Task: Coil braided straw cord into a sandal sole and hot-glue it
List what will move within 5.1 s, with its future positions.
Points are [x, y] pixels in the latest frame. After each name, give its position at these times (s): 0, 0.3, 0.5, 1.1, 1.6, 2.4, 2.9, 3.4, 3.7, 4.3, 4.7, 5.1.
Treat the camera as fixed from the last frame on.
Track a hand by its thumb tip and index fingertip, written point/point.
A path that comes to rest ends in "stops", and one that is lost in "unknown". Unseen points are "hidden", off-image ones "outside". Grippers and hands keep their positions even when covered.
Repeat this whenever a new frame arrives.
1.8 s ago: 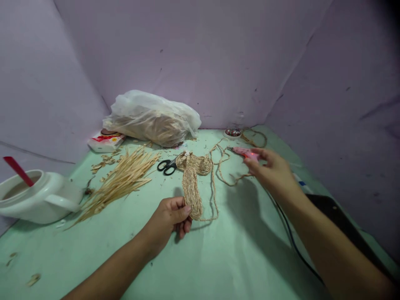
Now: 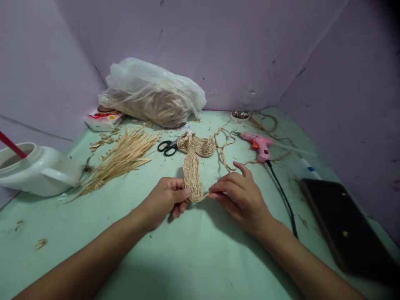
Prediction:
coiled straw sandal sole: [193, 178] [194, 178] [194, 178] [196, 183] [192, 193] [191, 190] [194, 190] stops
left hand: [196, 190]/[190, 199] [197, 191]/[190, 200] [196, 192]/[191, 201] [198, 196]/[194, 205] [188, 202]/[178, 204] [194, 211]/[186, 198] [194, 211]/[188, 198] [195, 212]/[188, 201] [195, 208]/[187, 199] [192, 209]/[186, 198] [195, 206]/[186, 199] [189, 203]/[184, 198]
right hand: [211, 193]/[210, 192] [214, 191]/[210, 194] [214, 192]/[210, 194] [210, 196]/[209, 195] [201, 206]/[205, 206] [200, 206]/[203, 206] [204, 203]/[203, 204] [202, 202]/[203, 203] [200, 204]/[201, 204] [202, 198]/[204, 201] [201, 198]/[203, 201] [205, 200]/[212, 204]

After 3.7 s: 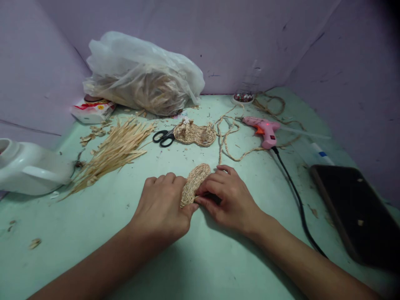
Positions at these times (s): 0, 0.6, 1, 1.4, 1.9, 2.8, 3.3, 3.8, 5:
braided straw cord: [220, 156] [223, 154] [223, 154] [225, 156] [226, 155] [227, 154] stops
left hand: [194, 201]/[185, 192] [191, 202]/[185, 191] [194, 199]/[185, 192] [188, 196]/[183, 191] [188, 197]/[183, 192] [187, 191]/[187, 181] [187, 190]/[186, 184] [192, 191]/[185, 182] [196, 186]/[191, 178]
right hand: [199, 197]/[200, 197] [201, 191]/[203, 194] [200, 191]/[203, 194] [205, 193]/[213, 197] [205, 188]/[216, 187] [212, 186]/[214, 177] [214, 185]/[212, 189] [212, 185]/[209, 177] [211, 183]/[208, 167]

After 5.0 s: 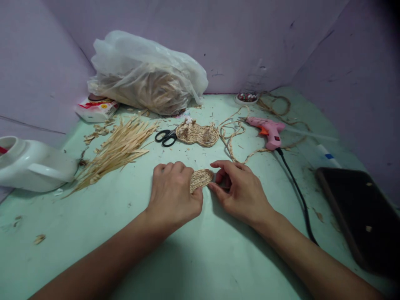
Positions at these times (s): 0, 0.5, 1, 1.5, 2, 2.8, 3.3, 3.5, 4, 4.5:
coiled straw sandal sole: [197, 180] [197, 179] [197, 179] [198, 179] [197, 180] [184, 189] [189, 185] [190, 184] hidden hidden
braided straw cord: [230, 152] [233, 148] [232, 147] [232, 145] [231, 146] [217, 150] stops
left hand: [198, 186]/[193, 179] [197, 185]/[194, 180] [197, 186]/[193, 180] [197, 186]/[193, 182] [200, 187]/[194, 180] [163, 177]/[166, 183] [176, 190]/[183, 195] [182, 192]/[187, 198] [179, 195]/[187, 200] [179, 195]/[186, 198]
right hand: [213, 184]/[211, 167] [217, 181]/[214, 164] [217, 179]/[213, 163] [217, 173]/[212, 161] [220, 177]/[211, 164] [195, 188]/[177, 172] [196, 187]/[180, 176] [197, 189]/[179, 174] [197, 186]/[180, 178] [194, 185]/[180, 176]

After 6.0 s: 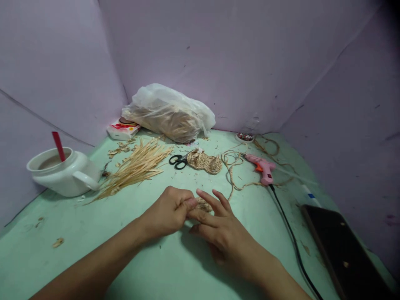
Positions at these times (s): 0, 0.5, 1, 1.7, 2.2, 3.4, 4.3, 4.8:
coiled straw sandal sole: [201, 208] [175, 196] [175, 196] [169, 193] [183, 193] [189, 198] [191, 194] [199, 212]
braided straw cord: [232, 182] [232, 182] [232, 182] [232, 182] [232, 182] [225, 178] [233, 173] [233, 173]
left hand: [196, 203]/[184, 216] [170, 170]/[159, 186] [162, 163]/[158, 176] [120, 143]/[118, 144] [181, 204]/[187, 185] [187, 203]/[188, 194] [195, 200]/[192, 194] [207, 199]/[200, 209]
right hand: [214, 240]/[190, 237] [237, 192]/[228, 187] [234, 189]/[229, 179] [181, 198]/[172, 191] [198, 207]/[195, 182] [203, 206]/[202, 207] [215, 195]/[219, 183] [212, 197]/[206, 198]

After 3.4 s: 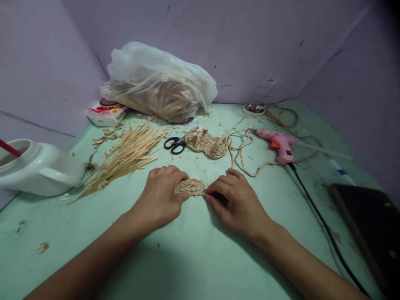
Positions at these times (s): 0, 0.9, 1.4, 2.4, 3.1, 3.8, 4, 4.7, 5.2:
coiled straw sandal sole: [188, 187] [188, 186] [199, 213] [224, 214] [251, 219] [249, 223] [248, 223] [232, 213] [228, 215]
braided straw cord: [232, 161] [251, 153] stops
black-handled scissors: [177, 144] [177, 144] [177, 144] [162, 138] [202, 184] [199, 185] [198, 184] [124, 135] [119, 137]
left hand: [187, 193]/[189, 182] [196, 191]/[192, 183] [210, 192]/[202, 203] [171, 134]/[166, 121] [188, 194]/[205, 172] [182, 198]/[210, 185] [181, 197]/[209, 184] [118, 140]/[118, 141] [121, 140]/[115, 142]
right hand: [207, 195]/[205, 196] [221, 184]/[225, 169] [217, 189]/[208, 190] [230, 179]/[222, 181] [241, 181]/[230, 180] [240, 186]/[228, 181] [240, 187]/[225, 177] [232, 183]/[223, 179] [230, 182]/[221, 179]

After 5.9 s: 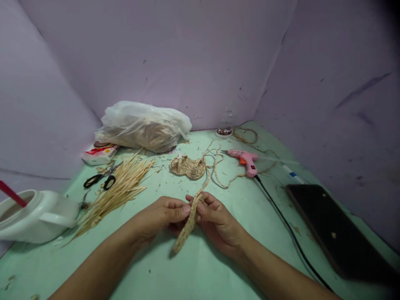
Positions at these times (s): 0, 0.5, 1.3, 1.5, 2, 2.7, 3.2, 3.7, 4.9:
coiled straw sandal sole: [189, 223] [170, 222] [186, 211] [186, 206] [188, 209] [189, 201] [193, 202] [182, 199] [180, 200]
braided straw cord: [207, 177] [207, 177] [212, 182] [209, 178] [209, 178] [209, 178] [209, 178] [209, 178] [218, 189]
left hand: [196, 208]/[193, 220] [183, 222]/[175, 219] [191, 225]/[187, 218] [187, 213]/[181, 214] [185, 208]/[183, 212] [192, 210]/[192, 208] [191, 207]/[191, 200] [192, 206]/[193, 206] [181, 206]/[181, 193]
right hand: [197, 206]/[198, 200] [203, 216]/[204, 215] [200, 206]/[200, 200] [204, 203]/[202, 198] [198, 211]/[200, 201] [197, 209]/[202, 198] [197, 208]/[202, 193] [193, 216]/[197, 192] [205, 213]/[203, 214]

